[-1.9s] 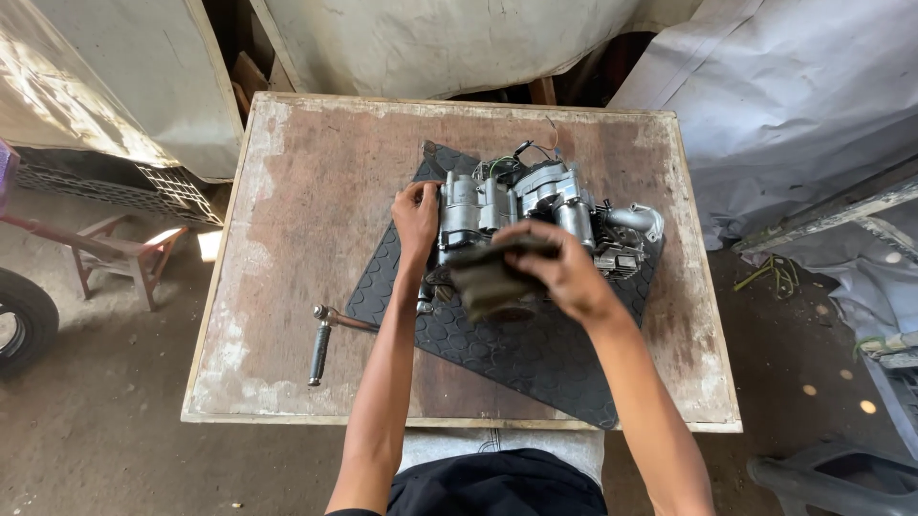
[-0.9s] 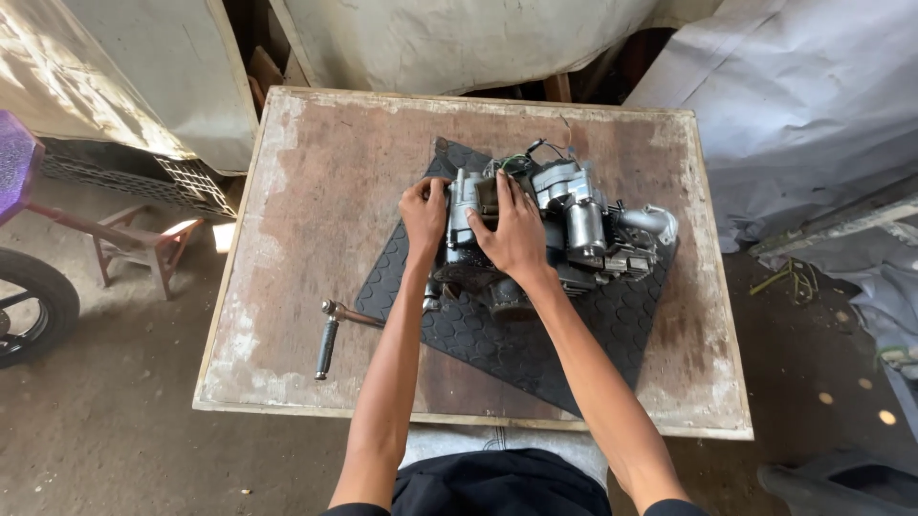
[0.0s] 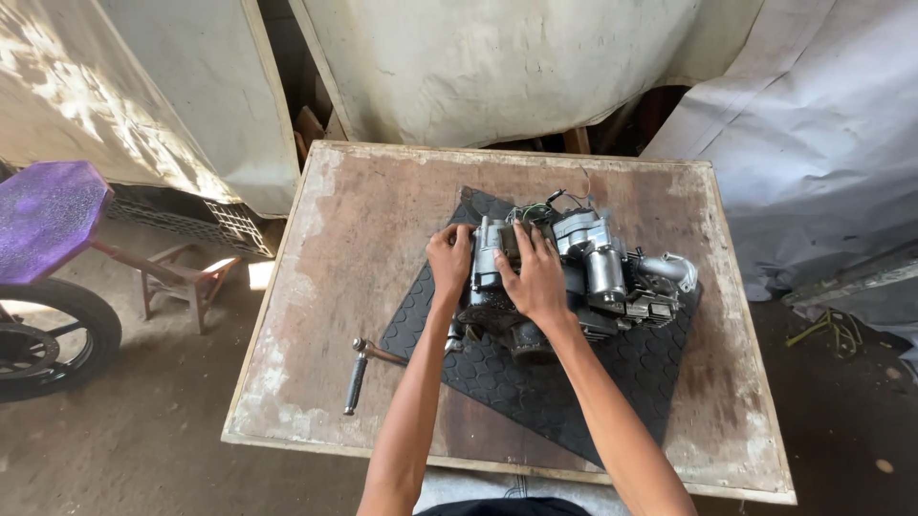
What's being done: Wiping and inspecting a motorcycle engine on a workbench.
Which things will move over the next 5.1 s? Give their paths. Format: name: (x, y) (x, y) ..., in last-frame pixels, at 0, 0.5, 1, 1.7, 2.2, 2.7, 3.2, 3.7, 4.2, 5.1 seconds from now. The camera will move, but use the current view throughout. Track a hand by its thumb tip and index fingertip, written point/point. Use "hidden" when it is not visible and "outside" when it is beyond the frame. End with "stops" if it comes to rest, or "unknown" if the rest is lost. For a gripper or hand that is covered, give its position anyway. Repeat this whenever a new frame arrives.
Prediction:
dark wiping cloth: (514, 244) (513, 250) (513, 242) (515, 242) (509, 234) (502, 229) (499, 225) (499, 229) stops
motorcycle engine: (552, 281) (558, 283) (554, 281) (554, 278) (547, 266) (553, 262) (553, 255) (554, 262) (559, 269) (563, 268)
left hand: (463, 226)/(477, 227) (459, 228)/(476, 226) (459, 226)/(474, 225) (459, 225)/(471, 225) (481, 247)/(482, 230) (461, 258)/(474, 233) (451, 249)/(468, 224) (451, 254)/(469, 233) (453, 256)/(470, 239) (456, 259)/(472, 248)
right hand: (496, 254)/(515, 224) (498, 260)/(521, 234) (501, 250)/(518, 224) (501, 251)/(518, 224) (497, 244)/(510, 218) (489, 240)/(504, 216) (487, 233)/(503, 209) (486, 235)/(502, 214) (487, 241)/(503, 219) (492, 239)/(508, 218)

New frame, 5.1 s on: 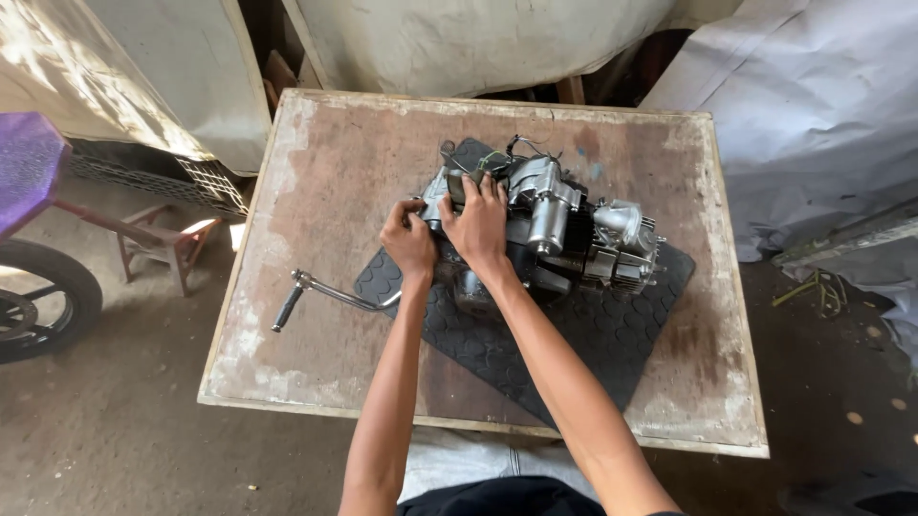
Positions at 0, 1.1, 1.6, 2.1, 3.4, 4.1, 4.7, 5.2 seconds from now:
dark wiping cloth: (460, 186) (490, 201) (493, 202) (497, 203) (507, 255) (526, 252) (547, 251) (542, 255)
left hand: (409, 218)/(425, 206) (465, 212)/(439, 194) (459, 199)/(436, 192) (452, 201)/(431, 197) (424, 218)/(423, 244) (422, 258)/(417, 255) (442, 280)/(415, 285) (486, 176)/(472, 178)
right hand: (446, 196)/(463, 174) (476, 209)/(484, 179) (480, 205)/(486, 179) (482, 208)/(486, 183) (500, 275)/(502, 239) (517, 284)/(508, 255) (543, 264)/(529, 238) (529, 275)/(537, 242)

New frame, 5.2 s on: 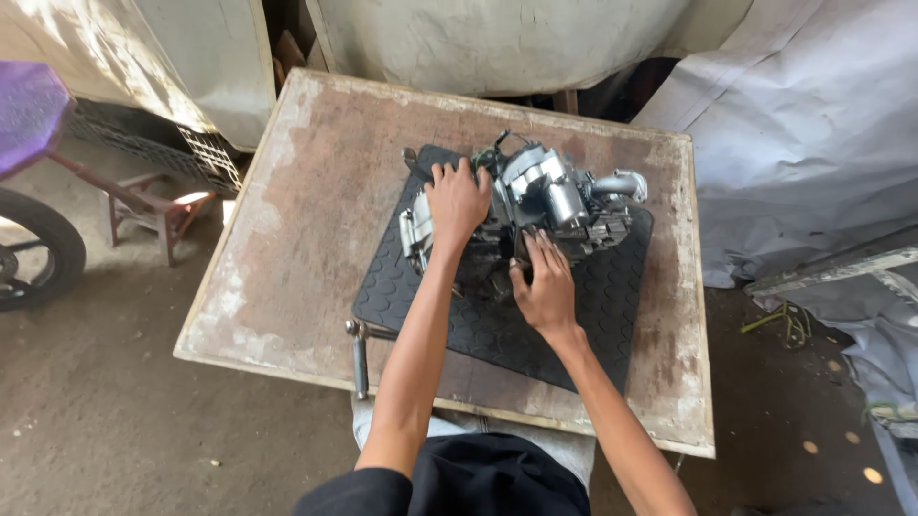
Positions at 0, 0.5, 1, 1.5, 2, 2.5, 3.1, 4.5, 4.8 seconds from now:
dark wiping cloth: (526, 247) (516, 232) (553, 135) (528, 183) (546, 187) (540, 168) (540, 182) (584, 223) (553, 124)
left hand: (482, 170)/(469, 172) (484, 176)/(467, 171) (480, 184)/(471, 173) (452, 189)/(468, 161) (452, 195)/(457, 190) (465, 190)/(465, 184) (460, 185)/(463, 189) stops
right hand: (512, 264)/(523, 235) (501, 243)/(512, 218) (532, 165)/(531, 145) (517, 220)/(503, 193) (521, 219)/(533, 181) (524, 192)/(537, 144) (524, 201)/(534, 164) (576, 243)/(584, 204) (547, 160)/(547, 102)

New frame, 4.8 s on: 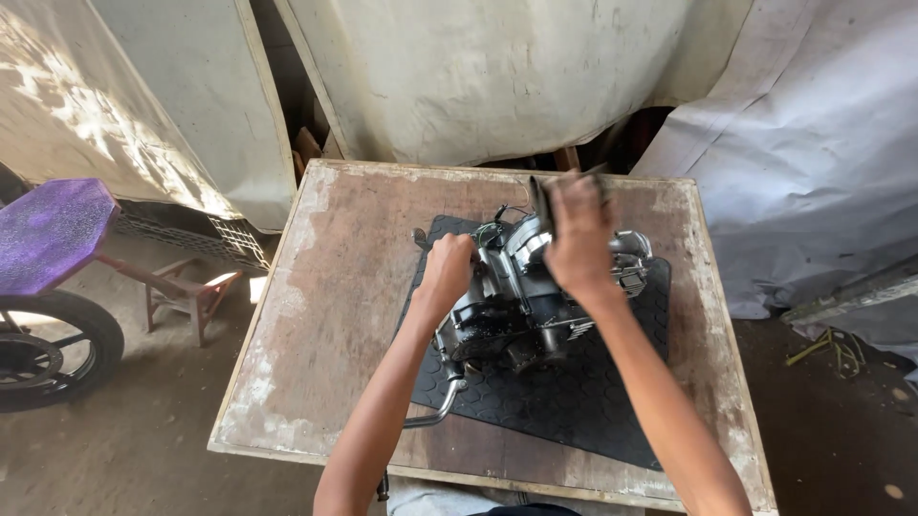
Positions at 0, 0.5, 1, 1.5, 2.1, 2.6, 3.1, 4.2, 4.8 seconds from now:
dark wiping cloth: (559, 198) (538, 246) (558, 239) (566, 273) (571, 265) (571, 260) (580, 284) (635, 249) (559, 268)
right hand: (558, 232)/(552, 179) (523, 282)/(519, 253) (549, 257)/(560, 211) (554, 303)/(555, 273) (554, 280)/(565, 279) (565, 300)/(549, 275) (554, 299)/(551, 274) (579, 255)/(594, 202) (550, 282)/(563, 257)

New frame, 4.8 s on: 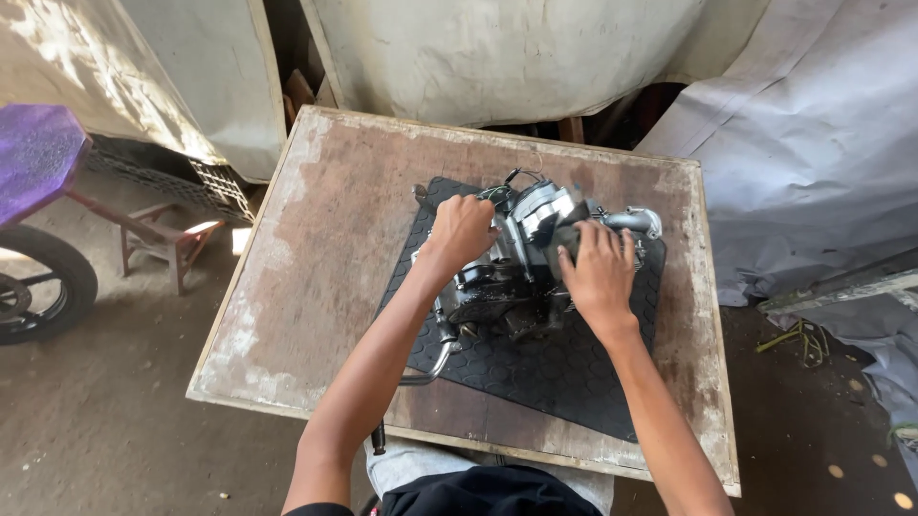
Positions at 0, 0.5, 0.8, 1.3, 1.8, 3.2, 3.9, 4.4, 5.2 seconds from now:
dark wiping cloth: (572, 238) (581, 237) (622, 256) (511, 220) (514, 221) (501, 232) (499, 252) (498, 251) (499, 237)
left hand: (493, 231)/(479, 225) (491, 227)/(480, 223) (487, 224)/(482, 223) (502, 184)/(498, 202) (494, 206)/(492, 187) (566, 298)/(527, 229) (560, 292)/(527, 242) (550, 286)/(524, 237) (544, 281)/(521, 231)
right hand: (561, 252)/(577, 228) (571, 232)/(600, 249) (603, 251)/(617, 286) (532, 209)/(542, 198) (571, 182)/(574, 184) (566, 185)/(567, 189) (566, 187)/(563, 193) stops

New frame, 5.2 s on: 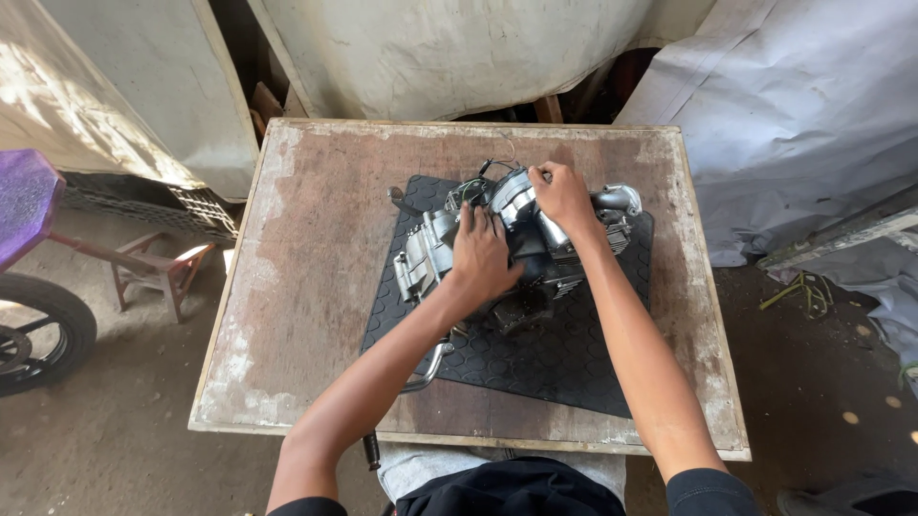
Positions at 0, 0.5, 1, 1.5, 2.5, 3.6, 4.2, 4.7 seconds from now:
dark wiping cloth: (472, 229) (487, 229) (491, 231) (488, 231) (503, 251) (519, 278) (487, 273) (497, 274)
left hand: (522, 268)/(493, 220) (503, 254)/(495, 226) (500, 259)/(490, 238) (538, 272)/(493, 230) (553, 283)/(508, 247) (498, 245)/(494, 242) (483, 236)/(485, 225) (492, 237)/(494, 229)
right hand: (528, 171)/(533, 179) (530, 170)/(534, 178) (529, 168)/(534, 175) (525, 170)/(529, 180) (529, 171)/(533, 180) (526, 173)/(530, 181) (496, 277)/(501, 244) (503, 269)/(510, 240)

